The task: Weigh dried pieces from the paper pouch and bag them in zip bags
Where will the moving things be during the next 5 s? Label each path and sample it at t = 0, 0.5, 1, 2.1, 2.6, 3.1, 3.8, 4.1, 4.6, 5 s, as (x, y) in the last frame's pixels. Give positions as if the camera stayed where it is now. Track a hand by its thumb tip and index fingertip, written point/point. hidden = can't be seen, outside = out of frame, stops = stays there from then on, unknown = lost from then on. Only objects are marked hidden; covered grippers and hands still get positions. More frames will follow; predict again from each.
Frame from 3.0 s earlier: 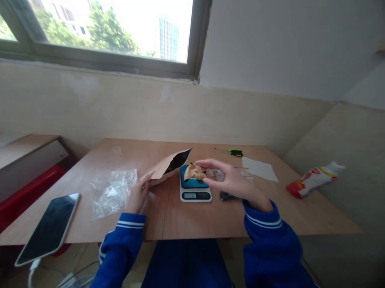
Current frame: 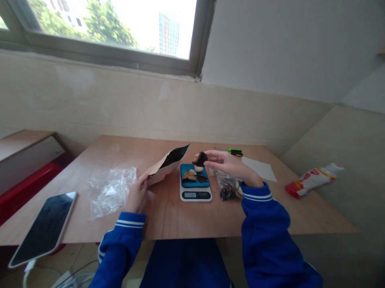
brown paper pouch with red label: (165, 164) (165, 163) (166, 165) (168, 173) (164, 163) (158, 146) stops
clear zip bag with red seal: hidden hidden hidden hidden hidden hidden (113, 186) (116, 185) (196, 195) (200, 187)
dark brown round dried slice: (201, 158) (190, 162) (190, 168) stops
left hand: (149, 180)/(152, 173) (150, 179)/(153, 175) (149, 180)/(153, 175) (152, 183)/(157, 174) (149, 177)/(152, 169) (150, 163)/(146, 157) (129, 188)/(128, 188) (131, 183)/(125, 176) (185, 196)/(183, 188) (201, 211)/(187, 179)
right hand: (202, 164)/(196, 159) (189, 161)/(188, 162) (191, 161)/(189, 158) unknown

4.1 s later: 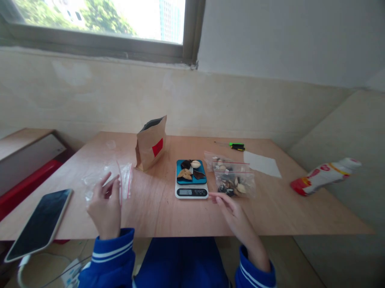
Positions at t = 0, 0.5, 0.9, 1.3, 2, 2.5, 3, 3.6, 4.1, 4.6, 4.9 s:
clear zip bag with red seal: (107, 182) (188, 194) (191, 185) (172, 176) (169, 178) (168, 178) (167, 178) stops
broad tan dried slice: (185, 174) (185, 174) (185, 174) (185, 174) (185, 161) (167, 184) (167, 184) (165, 185) stops
dark brown round dried slice: (186, 165) (186, 165) (186, 165) (186, 165) (186, 165) (186, 165) (186, 165) (186, 165) (186, 165) (188, 164) (175, 156)
round white dried slice: (196, 164) (196, 164) (196, 164) (196, 164) hidden hidden (195, 163) (188, 156) (178, 164) (165, 174) (167, 175)
left hand: (121, 181)/(115, 174) (175, 195)/(174, 186) (192, 211)/(178, 177) (183, 197)/(162, 171) (179, 196)/(160, 171) (176, 195)/(159, 172) (173, 199)/(156, 173) unknown
right hand: (214, 197)/(207, 195) (195, 188)/(195, 190) (199, 178)/(202, 180) (194, 171)/(193, 169) (190, 170)/(192, 158) (186, 171)/(180, 166) (195, 165)/(193, 161) (189, 157)/(188, 154) (188, 158)/(184, 156) (187, 164)/(186, 163) (179, 160)/(176, 157)

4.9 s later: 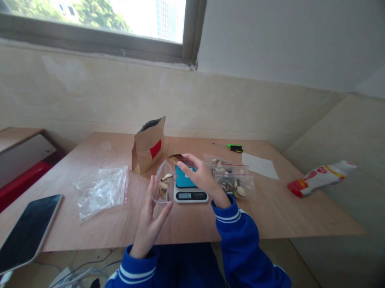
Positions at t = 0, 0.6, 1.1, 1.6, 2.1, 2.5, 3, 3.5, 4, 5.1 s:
clear zip bag with red seal: (164, 183) (164, 185) (164, 186) (170, 193) (173, 193) (173, 198) (169, 204) (184, 209) (188, 208) (190, 208)
dark brown round dried slice: (175, 159) (161, 192) (159, 195) (165, 201) (166, 202) (168, 207) (162, 207) (172, 211) (176, 212) (178, 213)
round white dried slice: (167, 178) (168, 177) (169, 182) (176, 190) (178, 190) (178, 193) (179, 202) (189, 206) (198, 210) (199, 207)
flat black dried slice: hidden hidden (197, 178) (178, 177) (180, 175) (179, 181) (183, 191) hidden hidden hidden
left hand: (169, 202)/(153, 178) (169, 204)/(153, 178) (165, 205)/(152, 179) (170, 210)/(162, 181) (169, 214)/(162, 182) (172, 221)/(165, 185) (153, 207)/(149, 181) (159, 196)/(157, 201) (162, 198)/(161, 204) (164, 204)/(160, 201)
right hand: (179, 164)/(176, 160) (180, 172)/(173, 166) (198, 175)/(196, 174) (183, 173)/(176, 172) (190, 171)/(184, 166) (184, 175)/(180, 166) (191, 191)/(187, 181) (213, 193)/(213, 195) (220, 194)/(218, 196) (221, 195)/(218, 198)

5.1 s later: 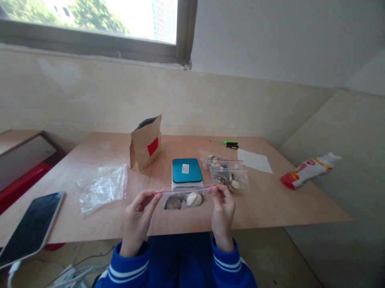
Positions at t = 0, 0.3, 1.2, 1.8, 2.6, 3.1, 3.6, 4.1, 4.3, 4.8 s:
clear zip bag with red seal: (185, 200) (181, 199) (179, 199) (178, 199) stops
round white dried slice: (194, 199) (190, 201) (189, 201) (188, 202) (189, 203) (188, 203) (187, 203) (186, 203) stops
left hand: (160, 196)/(158, 194) (158, 192)/(155, 193) (157, 188)/(155, 188) (156, 188)/(156, 189) (167, 193)/(166, 193) (167, 197)/(168, 196) (170, 197)/(170, 198) (171, 198)/(171, 199) (174, 203)/(176, 199) (174, 198)/(173, 197)
right hand: (214, 186)/(212, 190) (210, 185)/(208, 189) (200, 189)/(199, 190) (196, 190)/(196, 188) (197, 190)/(197, 191) (192, 194)/(193, 194) (191, 194)/(192, 195) (188, 198)/(187, 188) (188, 197)/(186, 195) (187, 196)/(185, 198)

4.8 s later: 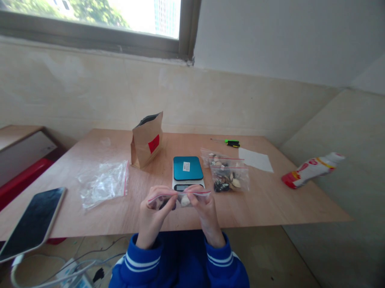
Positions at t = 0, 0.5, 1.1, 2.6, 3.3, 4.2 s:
clear zip bag with red seal: (180, 199) (181, 200) (178, 199) (186, 206) (239, 181) (230, 187)
dark brown round dried slice: hidden hidden hidden (173, 212) (228, 180) (222, 190)
round white dried slice: (185, 201) hidden hidden (196, 211) (247, 184) hidden
left hand: (175, 196)/(175, 195) (179, 199)/(179, 198) (173, 197)/(174, 196) (161, 190)/(161, 208) (164, 190)/(172, 188) unknown
right hand: (188, 193)/(186, 195) (184, 195)/(184, 197) (181, 193)/(182, 197) (214, 191)/(194, 199) (251, 179)/(256, 176) (230, 183)/(243, 174)

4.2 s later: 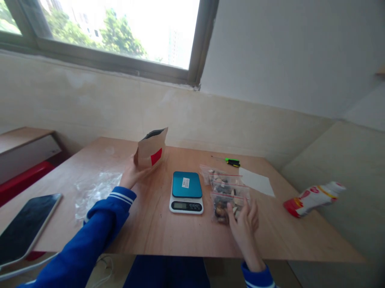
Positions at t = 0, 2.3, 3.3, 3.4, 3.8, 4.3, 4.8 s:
brown paper pouch with red label: hidden (164, 181) (162, 177) (162, 177) (159, 176) (157, 170) (159, 173)
small curled beige dried piece: hidden hidden (167, 186) (167, 187) (172, 178) (194, 178) (193, 181)
right hand: (229, 204)/(242, 196) (160, 186)/(155, 177) (166, 198)/(168, 185) (166, 201)/(168, 186) (177, 183)/(175, 175) (197, 176)/(195, 174) (200, 184)/(195, 178)

